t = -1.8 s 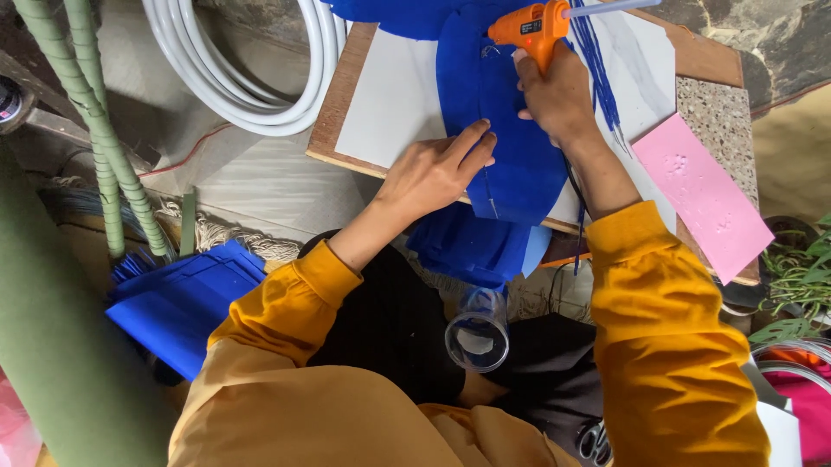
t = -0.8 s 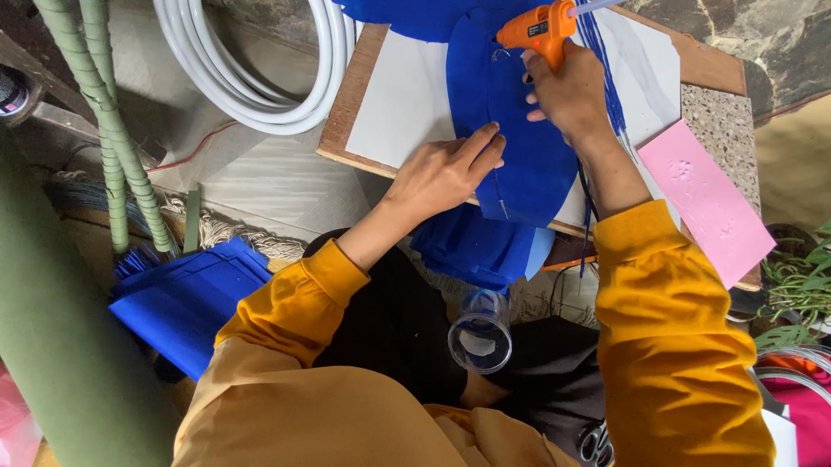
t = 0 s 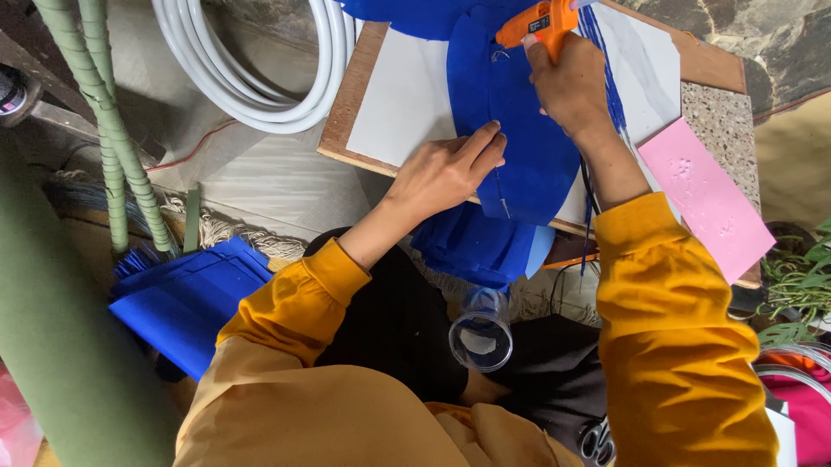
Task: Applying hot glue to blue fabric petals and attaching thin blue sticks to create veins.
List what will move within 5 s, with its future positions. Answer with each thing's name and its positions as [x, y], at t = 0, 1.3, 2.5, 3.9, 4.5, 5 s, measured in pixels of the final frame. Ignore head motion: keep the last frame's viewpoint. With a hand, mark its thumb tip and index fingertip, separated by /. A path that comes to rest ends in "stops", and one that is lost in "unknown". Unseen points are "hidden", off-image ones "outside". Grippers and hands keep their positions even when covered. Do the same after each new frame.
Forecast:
orange hot glue gun: [543, 25] [549, 49] [559, 110] [578, 182] [578, 207] [571, 219]
right hand: [530, 39]/[543, 52] [536, 66]/[553, 83] [550, 121]/[561, 144] [563, 194]/[578, 216] [560, 215]/[579, 235] [558, 228]/[577, 239]

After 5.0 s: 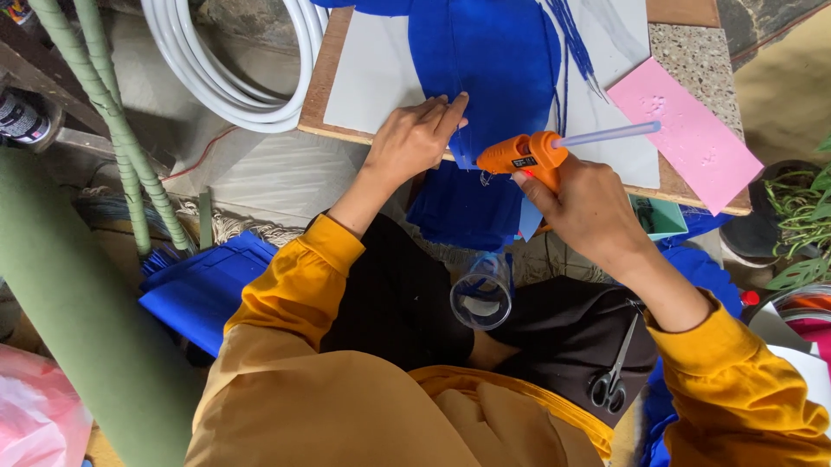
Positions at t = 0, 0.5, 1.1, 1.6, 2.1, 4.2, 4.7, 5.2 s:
orange hot glue gun: [526, 157] [529, 169] [799, 98] [725, 124] [711, 119] stops
blue scalloped fabric petal: [486, 58] [486, 58] [486, 58] [486, 58] [489, 83] [479, 76] stops
thin blue stick: [458, 73] [458, 73] [458, 73] [458, 73] [470, 100] [462, 101] stops
left hand: [454, 115]/[459, 102] [457, 113]/[459, 104] [469, 119]/[472, 97] [474, 123]/[475, 99] [483, 148]/[478, 105] outside [346, 59]/[362, 63] [447, 130]/[463, 111]
right hand: [525, 175]/[549, 186] [533, 186]/[552, 189] [762, 124]/[747, 124] [709, 158]/[726, 159] [505, 190]/[505, 174] [492, 204]/[501, 177] [480, 209]/[503, 179] [497, 194]/[497, 188]

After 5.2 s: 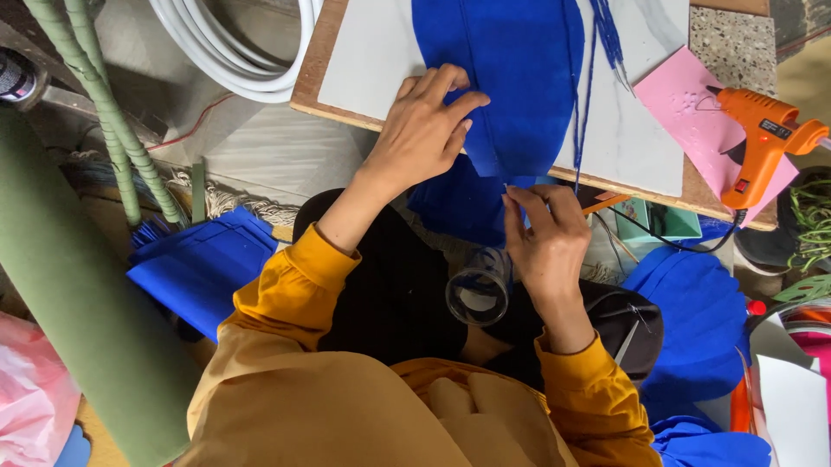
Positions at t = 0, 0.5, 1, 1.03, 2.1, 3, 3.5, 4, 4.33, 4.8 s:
blue scalloped fabric petal: [501, 62] [504, 60] [507, 60] [508, 59] [470, 65] [450, 45] [468, 52] [468, 76] [470, 69] [481, 82]
thin blue stick: [479, 84] [478, 83] [479, 82] [480, 82] [466, 92] [447, 72] [467, 129] stops
left hand: [462, 120]/[482, 99] [464, 115]/[479, 101] [495, 135]/[483, 98] [496, 136]/[483, 98] [488, 140]/[465, 113] [483, 133]/[462, 96] [431, 61]/[413, 28] [417, 98]/[398, 30] [412, 95]/outside [406, 51]/[410, 10]
right hand: [512, 197]/[512, 190] [512, 194]/[515, 180] [512, 195]/[508, 183] [512, 195]/[508, 182] [578, 176]/[562, 151] [539, 161]/[522, 127] [553, 158]/[549, 123] [557, 155]/[561, 120] [621, 146]/[630, 110] [580, 138]/[581, 108]

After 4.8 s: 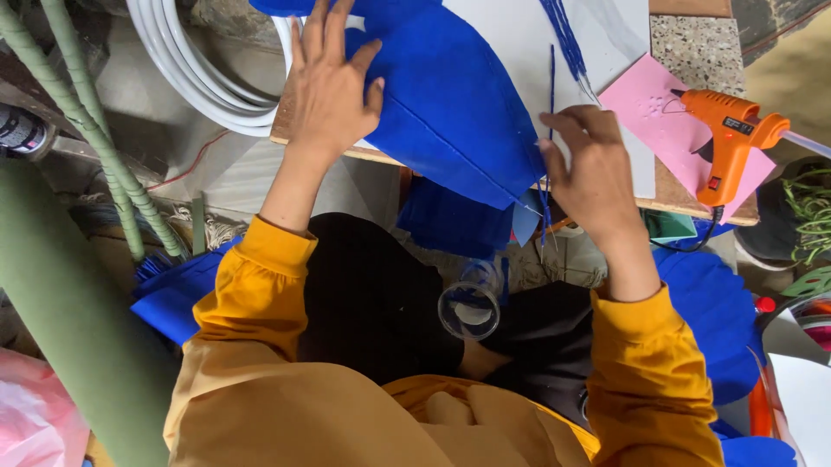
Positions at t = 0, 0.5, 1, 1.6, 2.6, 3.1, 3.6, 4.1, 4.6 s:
blue scalloped fabric petal: [448, 101] [461, 108] [453, 111] [431, 112] [421, 113] [441, 119] stops
thin blue stick: [549, 140] [551, 116] [648, 99] hidden [474, 142] [489, 117] [495, 125] [496, 127] [463, 160]
left hand: [376, 79]/[376, 41] [460, 117]/[446, 70] [436, 78]/[420, 51] [438, 77]/[421, 46] [435, 87]/[432, 45] [434, 84]/[436, 47] [467, 81]/[438, 49] [474, 94]/[436, 51] [474, 95]/[437, 49]
right hand: [546, 146]/[543, 118] [573, 131]/[575, 128] [670, 36]/[673, 42] [519, 114]/[512, 99] [512, 124]/[494, 97] [548, 214]/[548, 196] [551, 215]/[553, 203] [555, 218]/[561, 203] [743, 202]/[758, 199]

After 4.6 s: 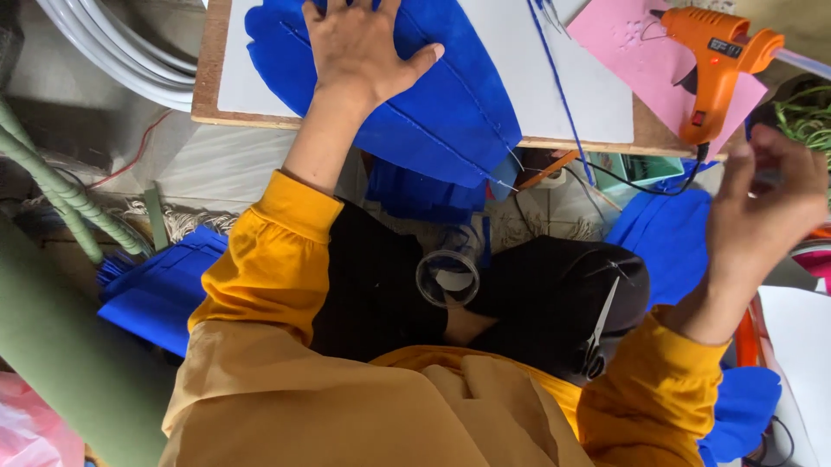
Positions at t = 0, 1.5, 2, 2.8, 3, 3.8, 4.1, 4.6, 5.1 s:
orange hot glue gun: [718, 49] outside outside outside outside [719, 5] [704, 37] [704, 45] [704, 45]
blue scalloped fabric petal: [400, 80] [379, 100] stops
thin blue stick: [462, 80] [462, 80] [462, 80] [462, 80] [462, 80] [462, 80] [462, 80] [462, 80] [433, 122]
left hand: [436, 48]/outside [425, 103]/[402, 39] [430, 104]/[404, 39] [430, 103]/[404, 38] [430, 103]/[406, 38] [426, 102]/[403, 40] [427, 101]/[403, 36] [432, 97]/[407, 33] [433, 96]/[402, 29]
right hand: [741, 140]/[758, 135] outside outside outside outside [694, 50]/[696, 58] [685, 76]/[696, 78] [593, 147]/[580, 111] [449, 156]/[445, 124]

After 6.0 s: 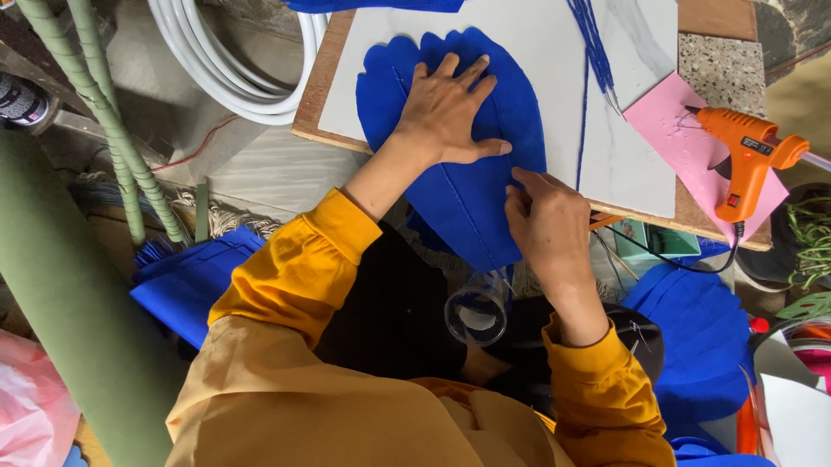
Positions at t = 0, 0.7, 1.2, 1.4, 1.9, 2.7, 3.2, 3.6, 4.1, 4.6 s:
orange hot glue gun: [750, 147] [750, 147] [750, 147] [750, 147] [750, 147] [750, 147] [750, 147] [750, 147] [750, 147] [784, 151]
blue scalloped fabric petal: [457, 140] [457, 140] [457, 140] [464, 132] [491, 115] stops
thin blue stick: [508, 169] [508, 163] [533, 149] stops
left hand: [503, 148]/[486, 77] [495, 124]/[480, 70] [495, 115]/[484, 58] [494, 118]/[494, 65] [518, 101]/[526, 55] [517, 91]/[525, 51] [517, 87]/[528, 50] [521, 83]/[531, 37] [496, 181]/[507, 188] [494, 191]/[490, 193]
right hand: [516, 196]/[517, 172] [513, 195]/[516, 168] [515, 182]/[536, 158] [560, 210]/[590, 177] [603, 242]/[630, 210] [521, 271]/[525, 261] [665, 446]/[645, 428] [635, 389]/[643, 382] [741, 190]/[791, 171] [755, 177]/[760, 176]

